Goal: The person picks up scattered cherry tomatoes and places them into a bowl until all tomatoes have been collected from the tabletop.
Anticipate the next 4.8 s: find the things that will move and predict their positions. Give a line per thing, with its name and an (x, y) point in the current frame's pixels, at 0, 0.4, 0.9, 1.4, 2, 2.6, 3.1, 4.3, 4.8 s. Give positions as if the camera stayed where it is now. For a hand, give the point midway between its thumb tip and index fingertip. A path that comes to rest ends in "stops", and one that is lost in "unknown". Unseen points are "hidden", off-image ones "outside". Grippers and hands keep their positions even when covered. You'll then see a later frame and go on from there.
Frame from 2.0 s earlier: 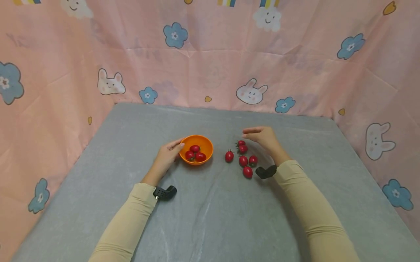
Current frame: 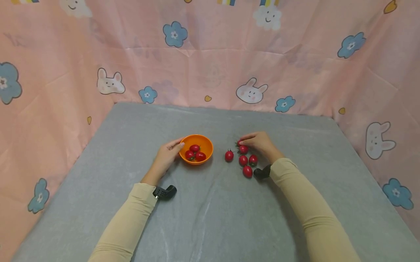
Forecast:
red cherry tomato: (241, 143) (241, 139) (229, 138) (218, 137) (206, 138) (195, 142) (191, 146) stops
right hand: (246, 141) (245, 138) (235, 136) (224, 134) (210, 137) (200, 141) (196, 143) (217, 134) (234, 133)

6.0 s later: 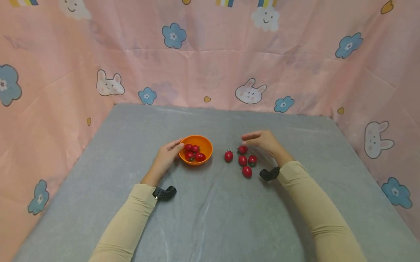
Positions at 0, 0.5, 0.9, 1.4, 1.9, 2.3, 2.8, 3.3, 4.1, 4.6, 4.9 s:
red cherry tomato: (243, 149) (243, 149) (243, 149) (242, 149) (242, 149) (239, 144) (232, 141) (225, 139) (211, 138) (205, 138) (203, 141)
right hand: (248, 140) (248, 143) (248, 145) (246, 147) (246, 145) (244, 142) (237, 139) (231, 136) (216, 135) (209, 136) (208, 139)

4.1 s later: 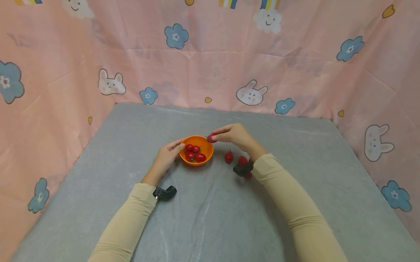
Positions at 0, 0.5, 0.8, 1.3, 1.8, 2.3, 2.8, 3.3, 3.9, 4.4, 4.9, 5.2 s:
red cherry tomato: (212, 138) (206, 139) (204, 141) (203, 145) (202, 147) (202, 149) stops
right hand: (217, 136) (211, 137) (209, 140) (207, 142) (207, 145) (207, 146) (208, 146) (222, 142) (242, 144) (254, 149) (258, 154) (258, 155)

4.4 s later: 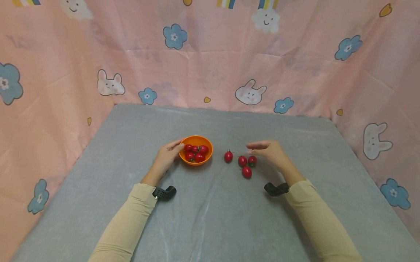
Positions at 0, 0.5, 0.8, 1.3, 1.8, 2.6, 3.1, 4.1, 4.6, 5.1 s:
red cherry tomato: (252, 161) (252, 161) (252, 161) (252, 160) (252, 161) (252, 153) (240, 149) (221, 144) (209, 144) (198, 147)
right hand: (253, 148) (257, 153) (257, 155) (256, 157) (256, 158) (256, 152) (245, 147) (225, 141) (213, 142) (202, 145)

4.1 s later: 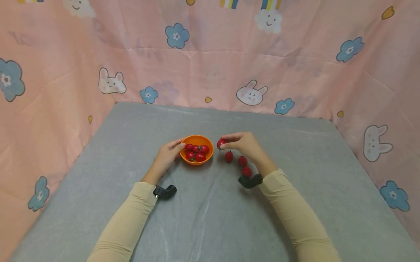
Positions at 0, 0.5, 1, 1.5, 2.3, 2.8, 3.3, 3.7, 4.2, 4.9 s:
red cherry tomato: (222, 144) (210, 144) (199, 146) (194, 151) stops
right hand: (226, 141) (214, 142) (203, 145) (198, 150) (196, 152) (197, 152) (197, 152) (199, 150) (214, 145) (238, 144)

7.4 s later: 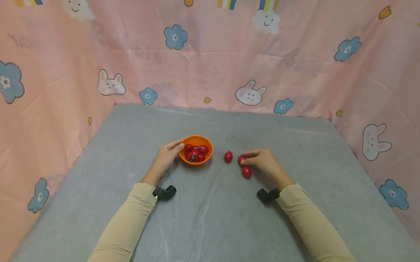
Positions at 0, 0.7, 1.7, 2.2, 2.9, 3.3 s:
red cherry tomato: (242, 160) (240, 153) (224, 145) (214, 142) (202, 139) (198, 141)
right hand: (247, 157) (246, 151) (229, 142) (219, 140) (207, 137) (203, 138)

